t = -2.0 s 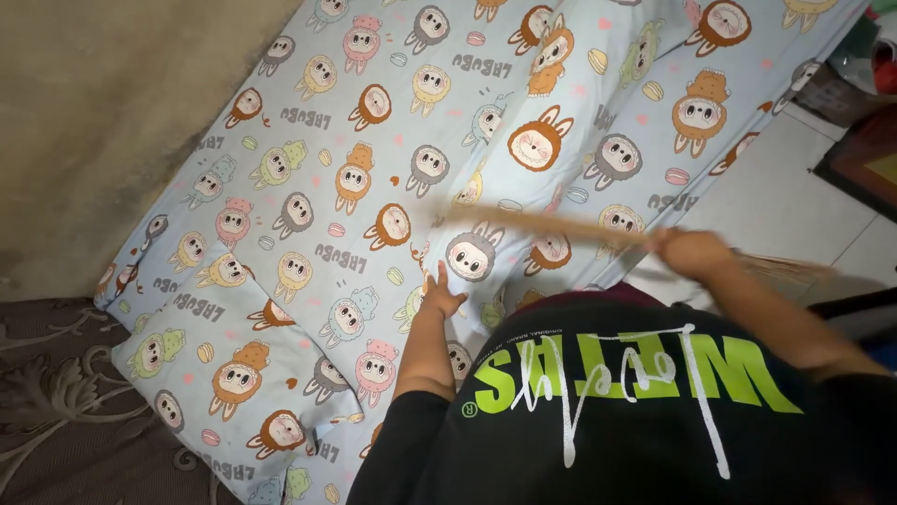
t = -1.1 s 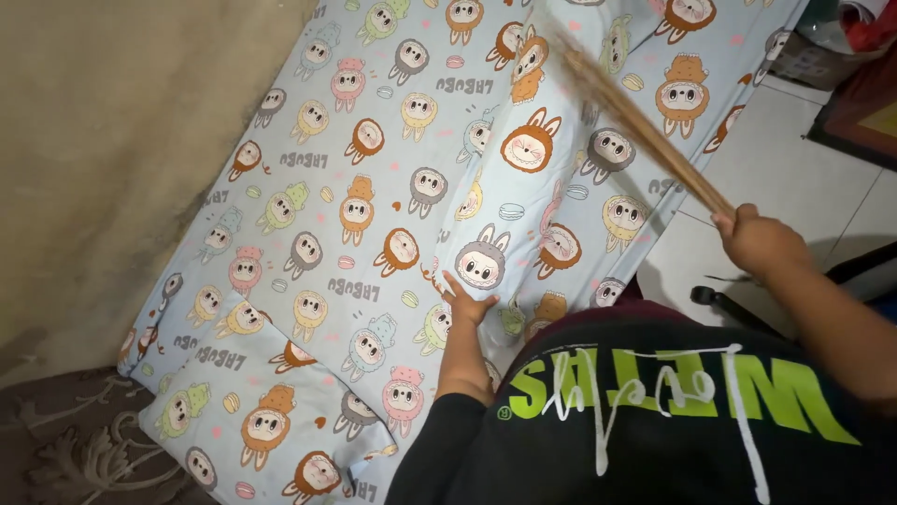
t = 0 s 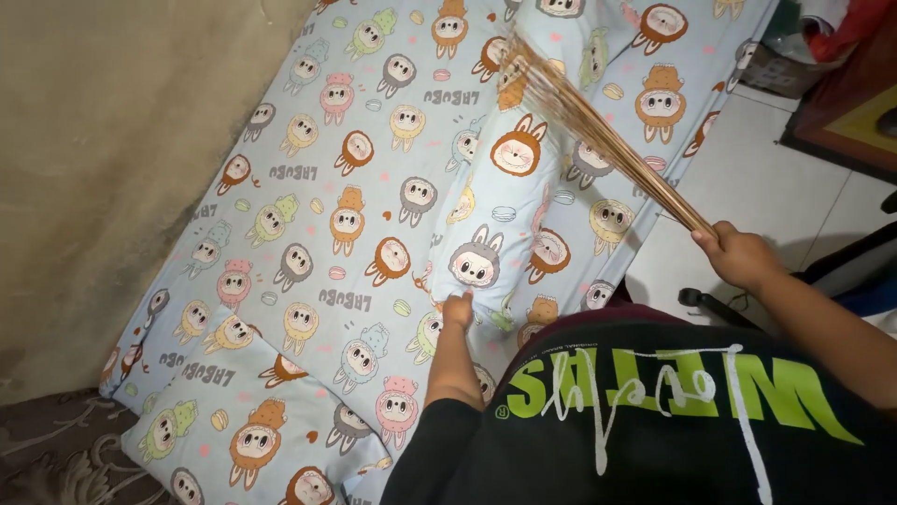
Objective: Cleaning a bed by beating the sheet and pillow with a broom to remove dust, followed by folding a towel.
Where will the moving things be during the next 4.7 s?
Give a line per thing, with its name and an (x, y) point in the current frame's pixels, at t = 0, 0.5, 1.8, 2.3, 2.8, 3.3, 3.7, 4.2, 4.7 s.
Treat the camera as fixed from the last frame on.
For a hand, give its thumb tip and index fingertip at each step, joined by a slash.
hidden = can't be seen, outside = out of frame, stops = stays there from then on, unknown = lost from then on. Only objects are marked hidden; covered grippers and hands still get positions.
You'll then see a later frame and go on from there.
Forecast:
stick broom: (617, 151) (629, 122) (677, 110) (652, 91) (641, 62) (635, 52) stops
light blue cartoon-print bolster pillow: (521, 147) (505, 172) (507, 172) (514, 161) (510, 144) (505, 144) (501, 157) (460, 268) (365, 348)
left hand: (467, 288)/(461, 298) (439, 308)/(446, 298) (473, 315)/(436, 299) (465, 321)/(433, 305) (459, 315)/(439, 343) (473, 320)/(475, 345) (471, 333)/(480, 337) (453, 466)/(459, 478) outside
right hand: (697, 230)/(709, 239) (689, 203)/(702, 208) (707, 171)/(727, 185) (697, 150)/(714, 163) (632, 122)/(667, 107) (518, 132)/(535, 133) (536, 130)/(529, 119) (501, 204)/(488, 193) (363, 285)/(349, 271)

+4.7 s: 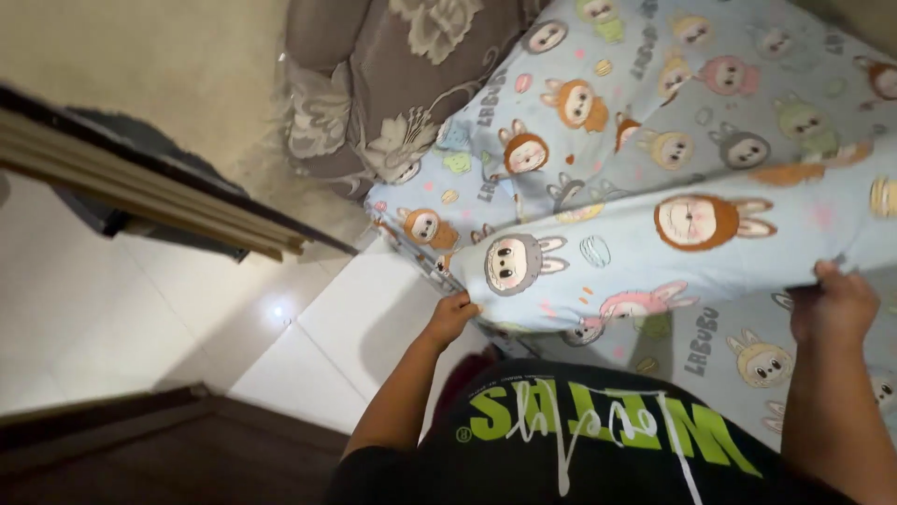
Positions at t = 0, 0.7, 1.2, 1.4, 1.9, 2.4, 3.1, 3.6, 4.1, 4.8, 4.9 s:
stick broom: outside outside outside outside outside outside outside (709, 347) outside outside outside
light blue cartoon-print bolster pillow: (708, 245) (567, 64) (553, 60) (536, 65) (516, 30) stops
left hand: (478, 307)/(475, 312) (420, 209)/(413, 219) (446, 178)/(440, 191) (439, 182)/(433, 193) (494, 287)/(491, 276) (583, 333)/(579, 320) (553, 331)/(558, 325) (564, 349)/(566, 331) (547, 329)/(555, 314) (571, 306)/(585, 295) (567, 306)/(584, 296)
right hand: (813, 265)/(827, 248) outside (521, 121)/(536, 93) (565, 186)/(575, 177) (702, 457)/(717, 472) outside outside (668, 474)/(669, 461) outside outside (725, 494)/(720, 501)

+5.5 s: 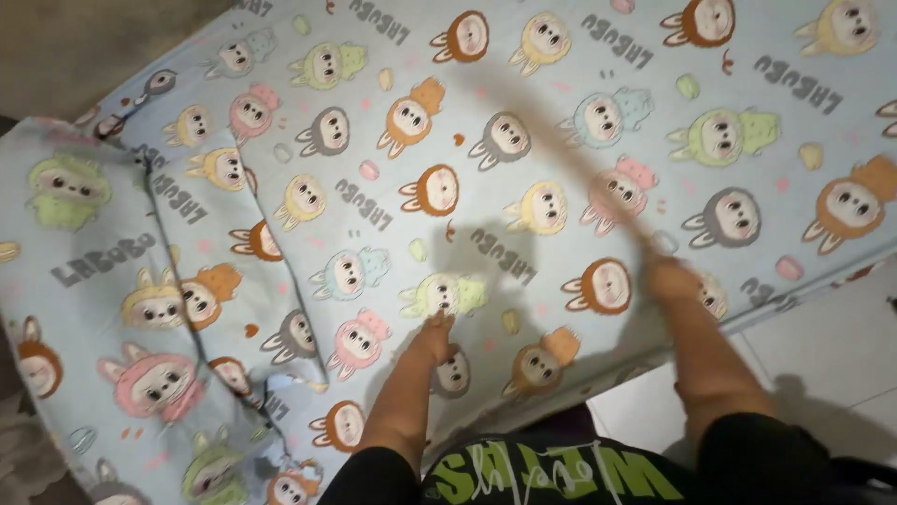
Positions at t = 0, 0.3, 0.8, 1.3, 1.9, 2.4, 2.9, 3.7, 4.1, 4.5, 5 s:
stick broom: (582, 171) (739, 107) (623, 85) (464, 116) (806, 19) outside (546, 217) (491, 283) (640, 252) (490, 314) (431, 231)
left hand: (457, 348)/(450, 317) (512, 302)/(504, 277) (527, 244)/(518, 224) (544, 220)/(530, 197) (535, 227)/(529, 202) (535, 235)/(525, 212) (542, 256)/(529, 231) (501, 332)/(491, 291) (475, 330)/(461, 287) (462, 326)/(446, 284) (443, 315)/(426, 277)
right hand: (647, 265)/(654, 266) (717, 196)/(718, 205) (678, 152)/(686, 159) (604, 134)/(586, 113) (780, 71)/(811, 32) (879, 228)/(886, 238) (644, 305)/(647, 302) (592, 401)/(597, 403) (655, 393)/(655, 394) (571, 384)/(574, 382) (524, 334)/(520, 315)

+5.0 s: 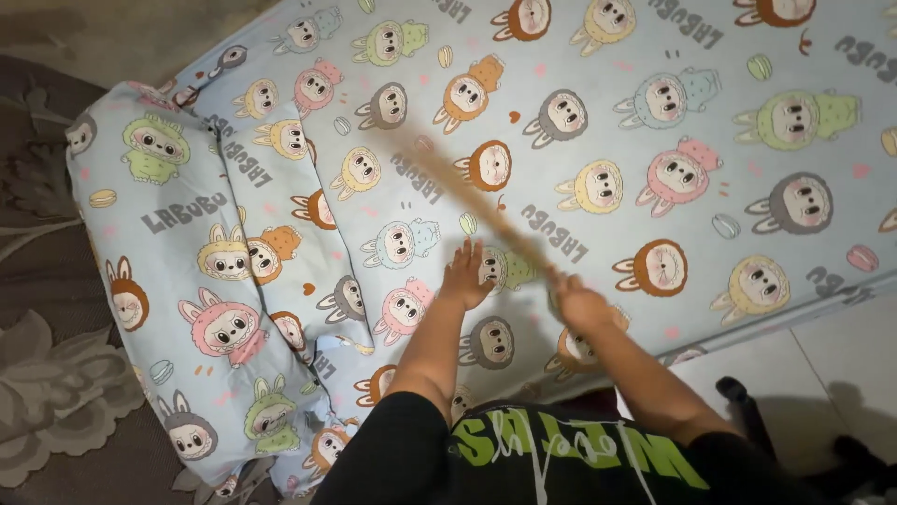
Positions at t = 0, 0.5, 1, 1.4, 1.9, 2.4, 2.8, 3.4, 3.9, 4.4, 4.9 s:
stick broom: (476, 208) (750, 63) (583, 76) (567, 31) outside outside outside outside (809, 211) (520, 309) (812, 252)
left hand: (494, 279)/(478, 242) (514, 261)/(499, 228) (551, 221)/(537, 196) (569, 213)/(556, 190) (573, 201)/(571, 181) (560, 212)/(561, 193) (568, 205)/(567, 182) (577, 227)/(568, 197) (585, 266)/(578, 228) (545, 289)/(538, 243) (521, 304)/(520, 258)
right hand: (573, 304)/(568, 287) (720, 192)/(720, 194) (684, 158)/(679, 160) (668, 112)/(663, 100) (809, 59)/(852, 40) (803, 28)/(802, 32) outside outside (787, 354)/(805, 358) (615, 396)/(608, 383) (734, 348)/(744, 348)

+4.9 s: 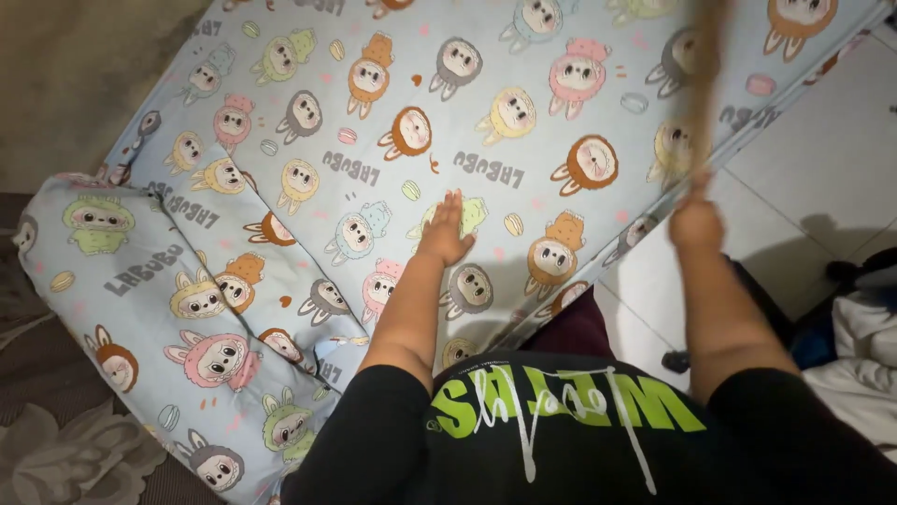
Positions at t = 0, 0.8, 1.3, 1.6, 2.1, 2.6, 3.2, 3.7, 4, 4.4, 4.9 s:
stick broom: (705, 91) (530, 61) (628, 11) (457, 42) outside outside outside outside outside outside (771, 35)
left hand: (473, 235)/(458, 194) (447, 239)/(428, 203) (460, 207)/(441, 174) (475, 178)/(454, 152) (486, 151)/(460, 116) (500, 116)/(475, 95) (509, 110)/(492, 88) (500, 127)/(479, 101) (523, 100)/(504, 71) (508, 140)/(490, 114) (461, 212)/(440, 179)
right hand: (675, 204)/(686, 203) (584, 182)/(587, 182) (654, 118)/(663, 123) (575, 100)/(569, 103) outside (572, 8)/(563, 7) outside outside (664, 22)/(664, 0) (782, 55)/(806, 30) (736, 155)/(754, 142)

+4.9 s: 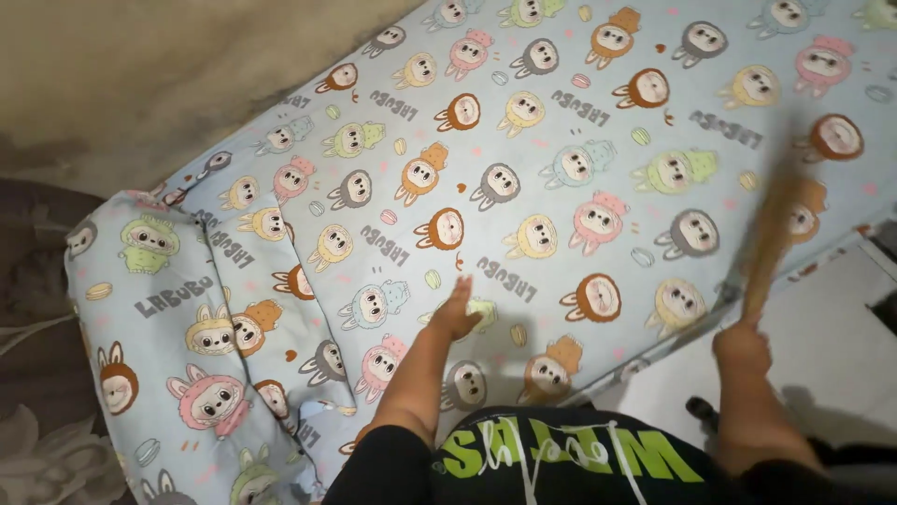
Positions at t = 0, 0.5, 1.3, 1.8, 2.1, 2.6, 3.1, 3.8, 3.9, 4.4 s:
stick broom: (771, 236) (431, 374) (531, 328) (423, 307) (563, 252) (435, 288) (435, 259) (434, 252) (415, 268) (521, 146)
left hand: (481, 315)/(468, 280) (421, 357)/(408, 319) (413, 360)/(403, 322) (421, 360)/(410, 319) (417, 356)/(407, 317) (426, 354)/(418, 315) (420, 347)/(410, 310) (436, 330)/(423, 298) (446, 321)/(433, 291) (504, 278)/(488, 253)
right hand: (732, 325)/(749, 318) (529, 423)/(519, 403) (622, 382)/(625, 382) (517, 376)/(499, 346) (588, 341)/(595, 311) (532, 357)/(527, 343) (509, 342)/(503, 318) (520, 309)/(511, 297) (523, 300)/(515, 289) (596, 222)/(588, 206)

